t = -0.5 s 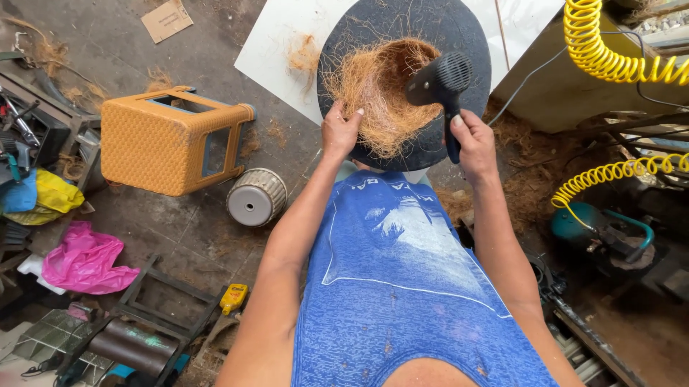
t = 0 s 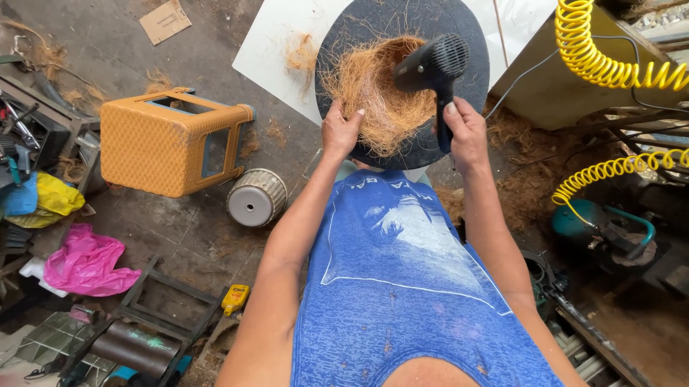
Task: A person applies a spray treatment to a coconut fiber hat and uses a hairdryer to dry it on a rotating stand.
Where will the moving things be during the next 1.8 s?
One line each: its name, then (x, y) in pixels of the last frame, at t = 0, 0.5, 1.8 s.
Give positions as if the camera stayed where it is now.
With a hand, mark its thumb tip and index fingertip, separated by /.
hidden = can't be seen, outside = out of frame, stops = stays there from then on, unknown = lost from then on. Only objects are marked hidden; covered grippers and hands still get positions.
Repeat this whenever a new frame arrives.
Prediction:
black hair dryer: (434, 66) (420, 76) (409, 71)
right hand: (447, 107)/(435, 103) (438, 113)/(426, 114) (424, 110)/(414, 109)

